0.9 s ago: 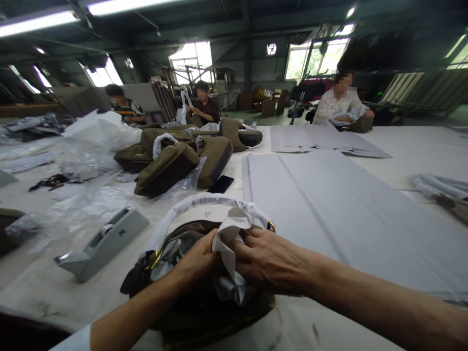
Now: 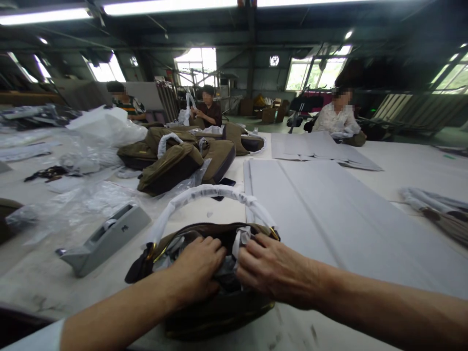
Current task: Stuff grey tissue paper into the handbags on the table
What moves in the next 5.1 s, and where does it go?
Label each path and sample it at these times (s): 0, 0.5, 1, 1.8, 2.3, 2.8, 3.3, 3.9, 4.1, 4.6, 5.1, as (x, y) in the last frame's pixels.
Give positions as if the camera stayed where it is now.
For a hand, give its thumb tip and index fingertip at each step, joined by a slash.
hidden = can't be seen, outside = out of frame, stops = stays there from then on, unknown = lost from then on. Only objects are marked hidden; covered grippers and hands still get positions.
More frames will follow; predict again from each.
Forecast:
olive green handbag: (208, 288) (214, 286) (211, 292) (209, 289) (203, 279) (208, 280) (212, 281) (224, 275) (223, 270) (207, 273) (194, 276)
crumpled grey tissue paper: (234, 255) (231, 261) (226, 264) (208, 264) (201, 255) (211, 255) (220, 255) (232, 258) (234, 256) (232, 250) (198, 256)
right hand: (246, 275)/(242, 270) (272, 290)/(266, 276) (288, 292)/(277, 290) (256, 279)/(252, 268) (258, 270)/(251, 261) unknown

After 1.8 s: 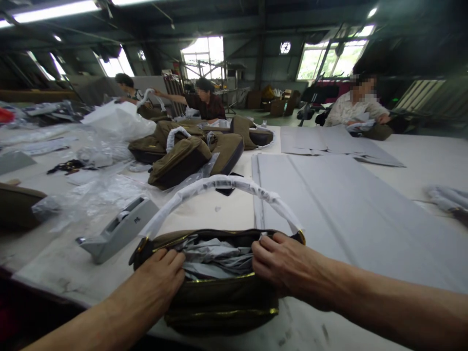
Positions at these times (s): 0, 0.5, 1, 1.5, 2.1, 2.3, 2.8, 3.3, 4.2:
olive green handbag: (219, 285) (214, 274) (218, 275) (223, 276) (235, 271) (234, 267) (217, 268) (205, 273) (209, 278)
crumpled grey tissue paper: (218, 259) (211, 250) (221, 251) (231, 251) (242, 255) (245, 252) (242, 246) (209, 252) (226, 252)
left hand: (174, 285)/(177, 280) (164, 266)/(174, 266) unknown
right hand: (268, 278)/(264, 266) (270, 269)/(263, 259) unknown

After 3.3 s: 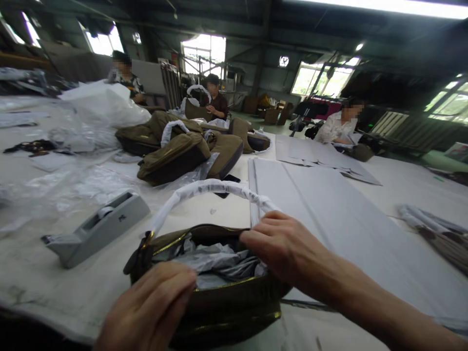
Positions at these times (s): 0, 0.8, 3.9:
olive green handbag: (216, 288) (211, 291) (259, 297)
crumpled grey tissue paper: (219, 263) (231, 262) hidden
right hand: (244, 251)/(246, 260) (271, 284)/(270, 272) (285, 256)/(285, 253)

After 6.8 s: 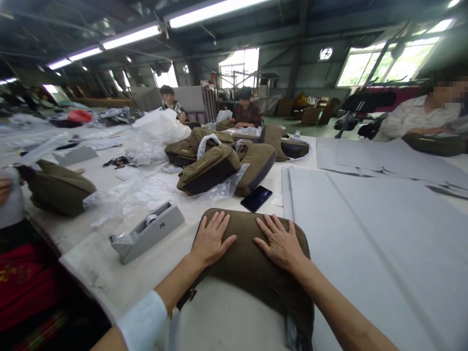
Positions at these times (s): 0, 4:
olive green handbag: (249, 258) (274, 169)
left hand: (234, 238)/(230, 217) outside/(360, 315)
right hand: (256, 241)/(257, 221) outside

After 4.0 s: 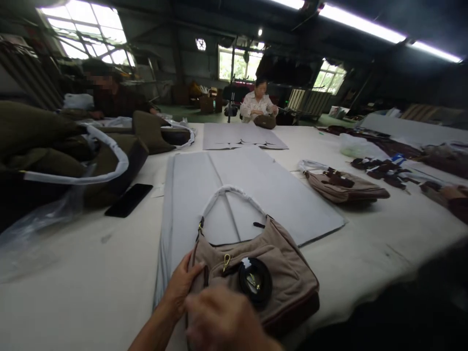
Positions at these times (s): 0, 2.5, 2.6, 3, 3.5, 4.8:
taupe handbag: (256, 273) outside outside outside outside outside
coiled brown leather strap: (254, 281) hidden outside (105, 295) (107, 300) (84, 263)
flat grey tissue paper sheet: (241, 195) (241, 195) (241, 195) (241, 195) (241, 195) (243, 210)
right hand: (213, 292)/(207, 274) outside outside outside (102, 327)/(99, 322) (207, 228)/(208, 228)

